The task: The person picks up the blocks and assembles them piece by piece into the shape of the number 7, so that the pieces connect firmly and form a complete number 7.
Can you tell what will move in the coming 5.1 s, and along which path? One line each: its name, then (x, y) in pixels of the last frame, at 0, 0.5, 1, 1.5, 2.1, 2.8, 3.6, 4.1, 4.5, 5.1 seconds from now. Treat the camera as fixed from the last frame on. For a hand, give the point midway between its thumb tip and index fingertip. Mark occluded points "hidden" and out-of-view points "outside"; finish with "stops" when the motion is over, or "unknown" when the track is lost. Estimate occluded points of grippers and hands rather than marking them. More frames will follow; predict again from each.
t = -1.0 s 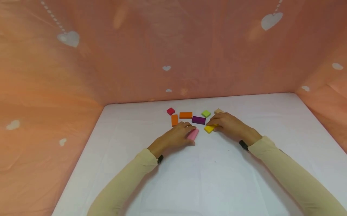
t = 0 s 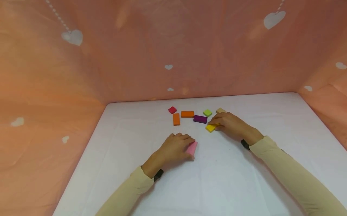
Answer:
yellow rectangular block: (212, 127) (212, 126) (211, 129) (204, 134) (198, 139) stops
purple rectangular block: (201, 119) (201, 119) (201, 119) (201, 119) (201, 119) (201, 119) (200, 119) (202, 119) (204, 122) (204, 127)
left hand: (193, 150) (191, 155) (189, 156) (189, 154) (190, 154) (190, 154) (195, 151) stops
right hand: (210, 128) (210, 128) (208, 131) (202, 135) (196, 141) (196, 139) (197, 120) (200, 120) (202, 123) (201, 130)

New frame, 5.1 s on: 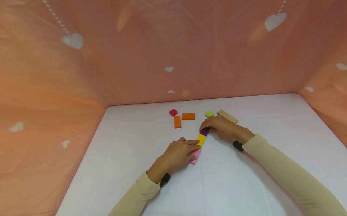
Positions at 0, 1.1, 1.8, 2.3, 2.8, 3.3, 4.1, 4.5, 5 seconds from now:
long natural wood block: (228, 116) (228, 116) (228, 116) (228, 116) (228, 116) (225, 116) (217, 116) (215, 116) (213, 117)
right hand: (202, 132) (200, 134) (200, 134) (202, 132) (220, 118) (222, 116) (213, 117) stops

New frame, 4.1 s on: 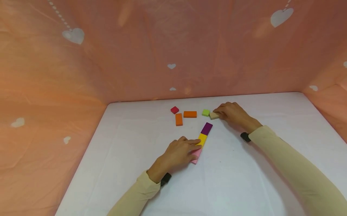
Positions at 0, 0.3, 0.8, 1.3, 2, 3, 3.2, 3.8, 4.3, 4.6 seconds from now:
long natural wood block: (219, 115) (217, 114) (215, 116) (213, 117) stops
right hand: (215, 116) (213, 116) (213, 116) (210, 119) (208, 120) (212, 113) (211, 114) stops

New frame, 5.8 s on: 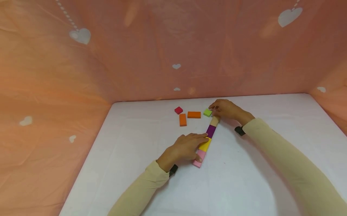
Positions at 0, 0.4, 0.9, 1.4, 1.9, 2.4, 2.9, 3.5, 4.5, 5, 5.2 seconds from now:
small lime green square block: (208, 113) (207, 112) (206, 111) (209, 109) (217, 106) (221, 107) (221, 107) (220, 108) stops
right hand: (209, 112) (205, 113) (204, 113) (207, 110) (214, 107) (219, 109) stops

